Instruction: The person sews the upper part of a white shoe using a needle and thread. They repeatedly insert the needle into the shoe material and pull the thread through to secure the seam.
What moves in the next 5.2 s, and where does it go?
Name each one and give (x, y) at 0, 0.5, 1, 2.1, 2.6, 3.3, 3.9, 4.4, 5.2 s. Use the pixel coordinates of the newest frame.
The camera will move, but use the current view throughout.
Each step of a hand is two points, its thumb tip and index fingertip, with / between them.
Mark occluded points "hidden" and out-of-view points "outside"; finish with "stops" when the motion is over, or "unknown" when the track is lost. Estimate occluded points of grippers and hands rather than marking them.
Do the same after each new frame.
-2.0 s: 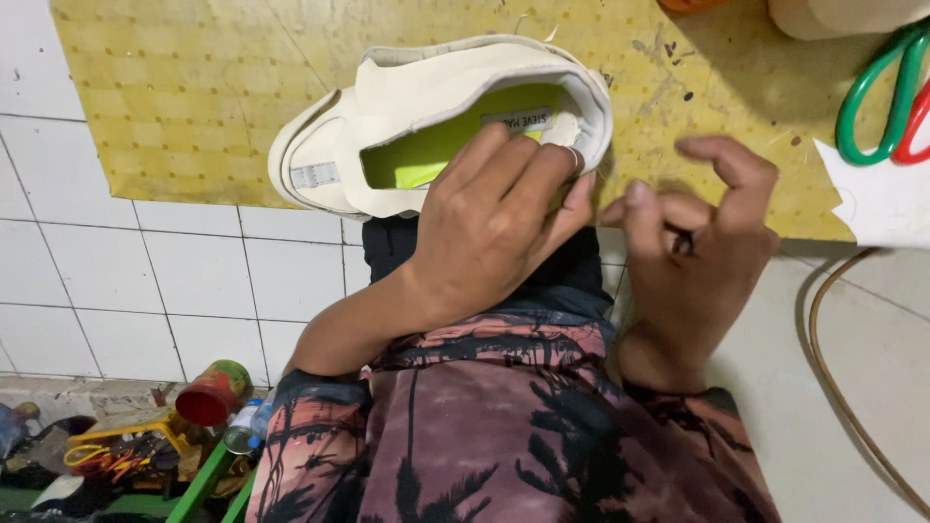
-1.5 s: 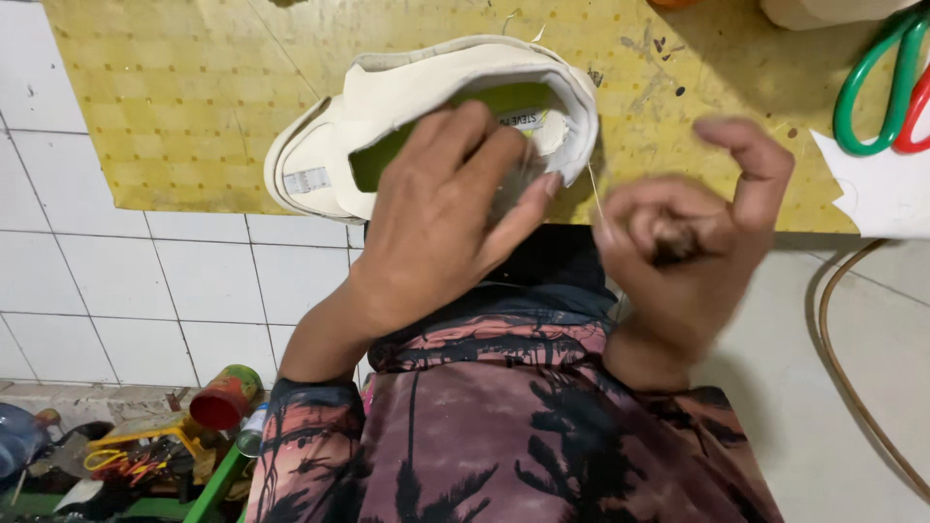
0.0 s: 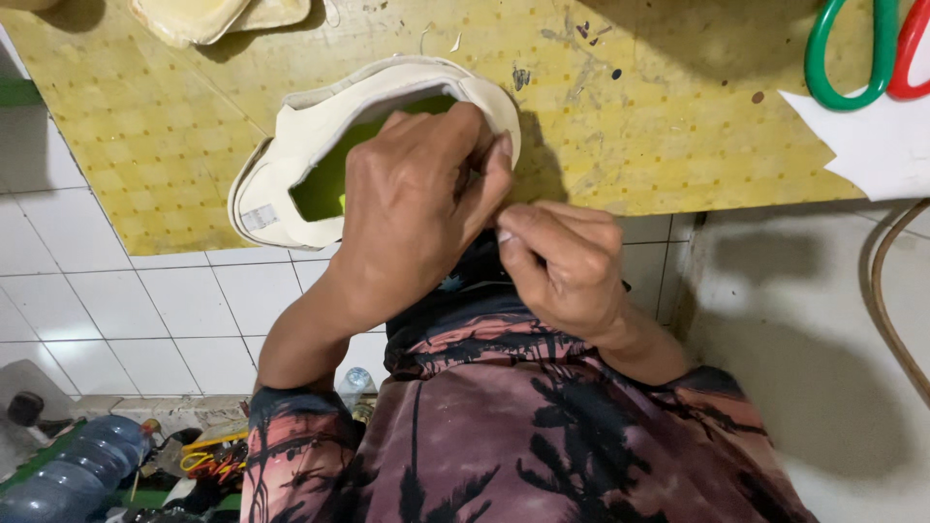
white sneaker with green insole: (363, 145) (372, 129) (376, 127) (369, 157) (387, 133) (362, 195) (402, 215) (403, 215) (383, 242)
dark-handled sewing awl needle: (491, 221) (472, 206) (468, 207) hidden hidden hidden hidden hidden (471, 305)
thin white thread: (491, 224) (482, 189) (480, 190) (472, 259) hidden hidden hidden hidden hidden
left hand: (501, 145)/(466, 179) (474, 177)/(468, 177) (475, 168)/(459, 182) (454, 387)/(467, 364) (236, 351)/(244, 284) (318, 310)/(246, 235) (355, 317)/(287, 273) (366, 311)/(297, 275) (364, 304)/(342, 314)
right hand: (507, 230)/(498, 236) (492, 231)/(478, 214) (490, 228)/(471, 210) (509, 186)/(511, 177) (500, 187)/(520, 155) (514, 200)/(532, 186) (530, 210)/(542, 198) (528, 215)/(543, 210) (439, 294)/(449, 233)

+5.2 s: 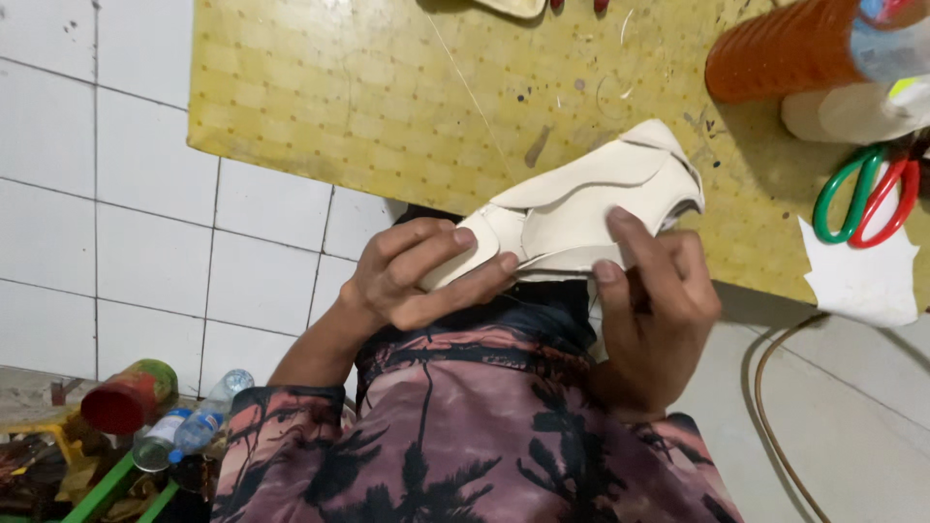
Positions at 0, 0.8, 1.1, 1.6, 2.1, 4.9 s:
white sneaker with green insole: (570, 215) (570, 216) (575, 215) (583, 221) (585, 226) (522, 137)
dark-handled sewing awl needle: (636, 291) (634, 288) (655, 293) (640, 300) (678, 320) hidden
left hand: (510, 268)/(509, 269) (525, 280)/(519, 298) (531, 281)/(521, 297) (538, 297)/(540, 306) (546, 313)/(549, 306) (595, 296)/(641, 230)
right hand: (611, 274)/(626, 227) (606, 262)/(607, 273) (631, 267)/(637, 251) (594, 260)/(616, 249) (664, 277)/(673, 282) (702, 372)/(718, 360)

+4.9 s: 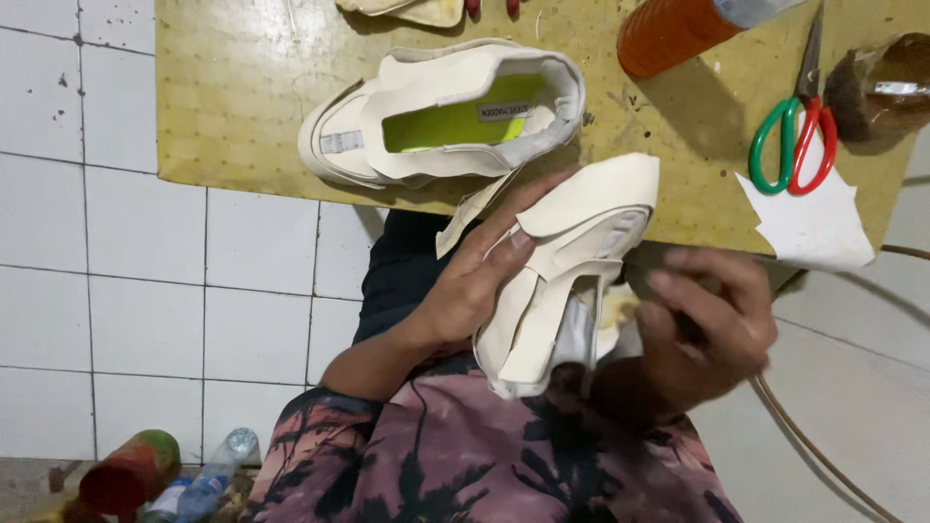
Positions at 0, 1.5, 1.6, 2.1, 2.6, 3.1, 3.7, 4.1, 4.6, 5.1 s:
white sneaker with loose stained flap: (564, 273) (545, 231) (547, 232) (544, 231) (544, 230) (534, 229) (540, 227) (560, 208) (567, 203) (575, 204)
left hand: (530, 241)/(569, 184) (526, 254)/(518, 164) (528, 254)/(520, 162) (523, 260)/(508, 167) (524, 262)/(505, 167) (502, 255)/(486, 165) (465, 243)/(488, 157) (520, 297)/(486, 146) (499, 294)/(482, 142) (513, 316)/(475, 152)
right hand: (652, 310)/(664, 297) (593, 266)/(586, 206) (594, 268)/(587, 206) (575, 309)/(589, 239) (579, 310)/(585, 260) (586, 304)/(575, 259) (554, 368)/(563, 262) (557, 316)/(578, 245) (555, 310)/(581, 253) (563, 309)/(596, 258)

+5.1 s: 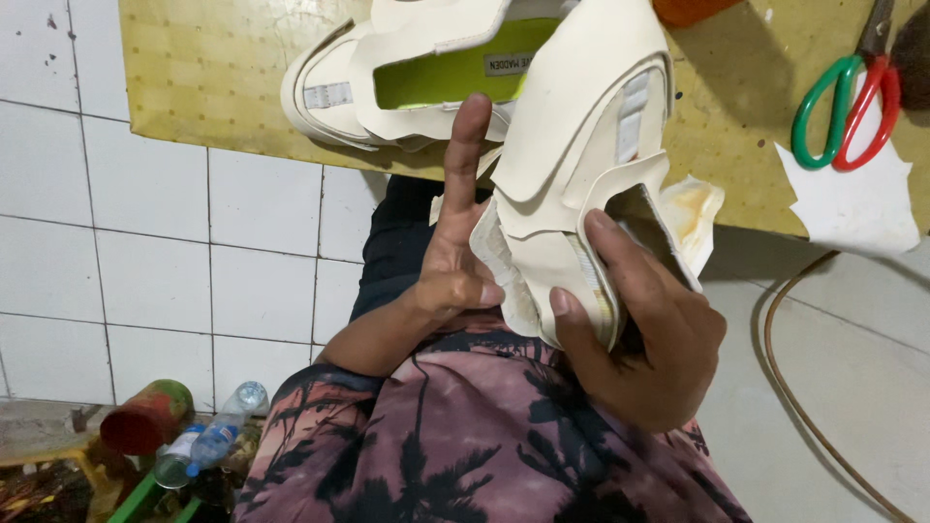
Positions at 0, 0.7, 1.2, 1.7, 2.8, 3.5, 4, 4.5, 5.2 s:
white sneaker with loose stained flap: (584, 174) (589, 176) (589, 172) (522, 174) (477, 217) (460, 212) (449, 265) (429, 300) (446, 336)
left hand: (506, 300)/(472, 109) (514, 294)/(500, 121) (508, 296)/(497, 120) (516, 275)/(519, 198) (433, 292)/(471, 225) (418, 279)/(452, 221) (372, 267)/(457, 211) (387, 357)/(322, 270) (348, 391)/(325, 372)
right hand: (564, 293)/(604, 239) (579, 280)/(621, 227) (576, 283)/(622, 216) (490, 354)/(512, 246) (590, 254)/(600, 214) (599, 304)/(590, 252) (637, 407)/(640, 357) (510, 318)/(505, 332) (512, 336)/(539, 311)

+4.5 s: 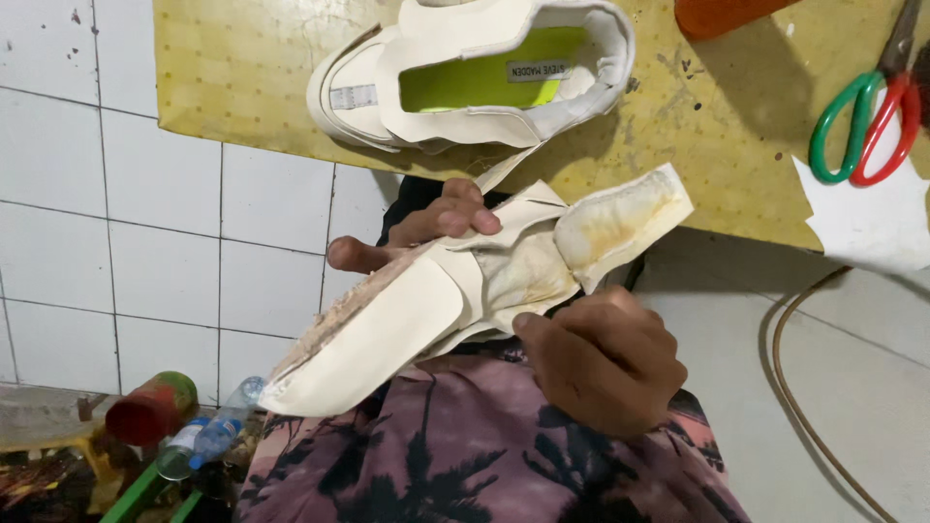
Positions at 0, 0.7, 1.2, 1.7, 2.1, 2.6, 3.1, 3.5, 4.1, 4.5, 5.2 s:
white sneaker with loose stained flap: (450, 298) (465, 334) (463, 343) (471, 342) (465, 343) (453, 342) (429, 346) (435, 342) (572, 262) (618, 178) (557, 175)
left hand: (404, 354)/(345, 265) (364, 387)/(347, 366) (364, 398)/(346, 395) (367, 407)/(358, 401) (363, 403)/(342, 391) (351, 391)/(328, 374) (341, 373)/(311, 331) (347, 378)/(322, 348) (560, 367)/(553, 353) (493, 262)/(491, 211) (486, 169)/(485, 134)
right hand: (531, 319)/(525, 332) (530, 337)/(559, 313) (594, 292)/(647, 260) (610, 262)/(659, 183) (608, 266)/(648, 182) (610, 272)/(641, 200) (609, 272)/(633, 220) (609, 279)/(638, 206) (649, 235)/(651, 233) (628, 258)/(607, 258) (507, 259)/(531, 242)

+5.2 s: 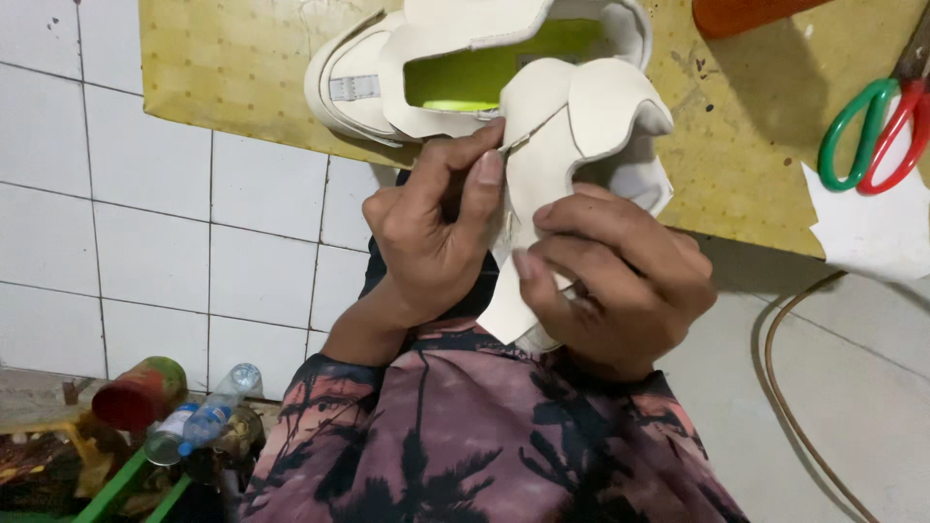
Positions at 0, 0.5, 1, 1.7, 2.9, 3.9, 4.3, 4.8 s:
white sneaker with green insole: (472, 70) (472, 70) (472, 70) (472, 70) (472, 70) (505, 173) (501, 178) (493, 181)
white sneaker with loose stained flap: (567, 182) (570, 184) (596, 236) (592, 259) (732, 171) (846, 65) (837, 73) (837, 73)
left hand: (492, 173)/(491, 135) (514, 166)/(512, 152) (516, 160)/(524, 161) (524, 179)/(526, 192) (527, 229)/(505, 163) (543, 232)/(559, 198) (554, 237)/(568, 208) (557, 243)/(564, 207)
right hand: (513, 270)/(537, 250) (541, 229)/(599, 221) (585, 239)/(756, 226) (566, 290)/(631, 202) (745, 129)/(730, 88) outside (613, 166)/(628, 156) (809, 194)/(783, 221)

